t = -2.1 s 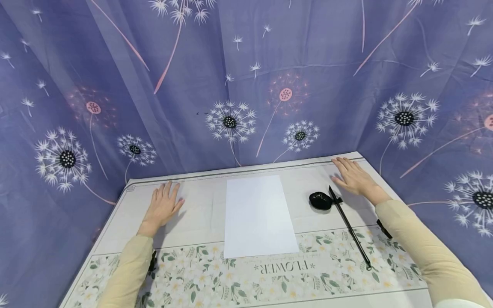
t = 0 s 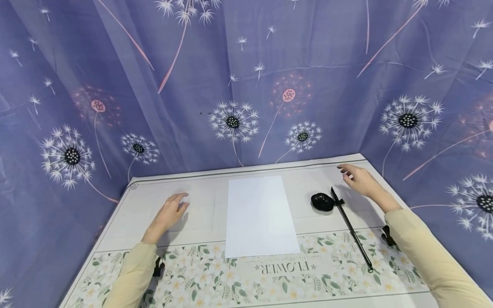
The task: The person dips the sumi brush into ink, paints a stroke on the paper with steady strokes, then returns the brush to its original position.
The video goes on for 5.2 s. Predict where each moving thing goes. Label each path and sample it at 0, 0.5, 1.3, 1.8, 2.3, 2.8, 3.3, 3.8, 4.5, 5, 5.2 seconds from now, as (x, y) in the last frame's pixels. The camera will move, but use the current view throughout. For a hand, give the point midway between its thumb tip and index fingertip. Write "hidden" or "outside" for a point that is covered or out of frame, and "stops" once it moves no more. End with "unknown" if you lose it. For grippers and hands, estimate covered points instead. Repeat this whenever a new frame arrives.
left hand: (190, 198) (191, 200) (196, 204) (201, 207) (203, 209) (209, 211) (218, 218) (227, 224) (232, 229) stops
right hand: (343, 170) (346, 174) (348, 184) (350, 190) (349, 195) (347, 200) (346, 207) (346, 213) (347, 218) (349, 223) (348, 224)

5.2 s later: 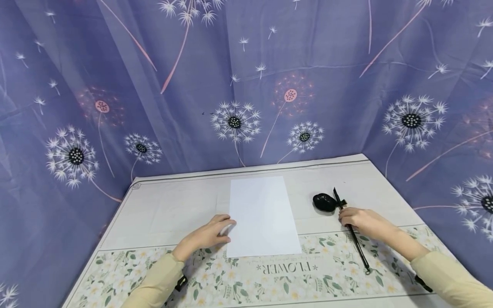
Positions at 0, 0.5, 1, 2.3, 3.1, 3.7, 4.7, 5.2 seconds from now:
black calligraphy brush: (351, 229) (345, 227) (339, 221) (338, 180) (344, 174) (346, 171) (353, 165) (349, 163)
right hand: (350, 225) (347, 223) (340, 216) (339, 184) (342, 180) (344, 176) (350, 168) (348, 165)

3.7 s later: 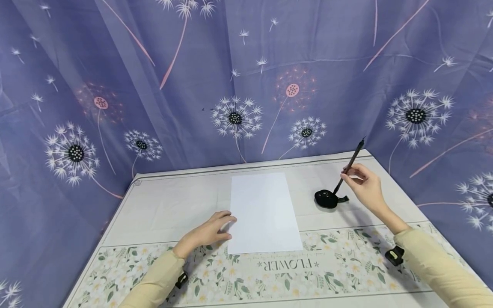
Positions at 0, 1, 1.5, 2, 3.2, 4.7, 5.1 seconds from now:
black calligraphy brush: (348, 168) (355, 161) (351, 160) (349, 157) (336, 149) (314, 148) (307, 149)
right hand: (346, 173) (353, 165) (351, 162) (348, 159) (332, 152) (312, 151) (305, 152)

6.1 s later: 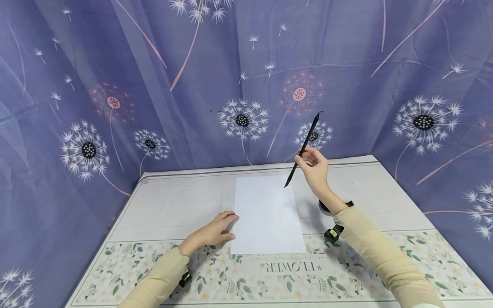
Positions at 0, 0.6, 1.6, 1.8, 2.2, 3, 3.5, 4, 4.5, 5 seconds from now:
black calligraphy brush: (302, 151) (296, 151) (283, 155) (281, 157) (278, 159) (270, 164) (268, 165) (264, 166) (262, 168) (259, 172)
right hand: (300, 154) (295, 155) (282, 159) (279, 160) (277, 162) (269, 168) (266, 169) (263, 170) (261, 172) (258, 176)

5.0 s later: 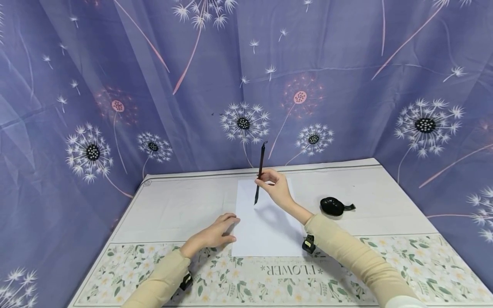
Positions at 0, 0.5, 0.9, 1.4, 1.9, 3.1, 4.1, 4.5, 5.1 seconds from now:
black calligraphy brush: (260, 175) (256, 179) (255, 181) (255, 182) (264, 179) (285, 178) (302, 166) (314, 166) (327, 164)
right hand: (258, 178) (255, 182) (254, 184) (255, 184) (263, 183) (284, 180) (301, 167) (313, 164) (328, 162)

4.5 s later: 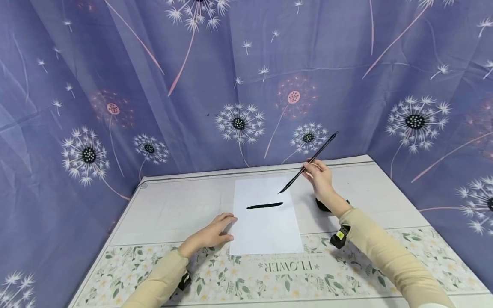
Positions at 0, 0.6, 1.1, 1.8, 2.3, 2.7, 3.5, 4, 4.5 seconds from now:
black calligraphy brush: (308, 163) (321, 162) (331, 157) (327, 191) (339, 202) (346, 207) (353, 219) (355, 225) (355, 226)
right hand: (308, 162) (322, 160) (326, 161) (327, 187) (342, 199) (350, 205) (356, 214) (355, 221) (352, 222)

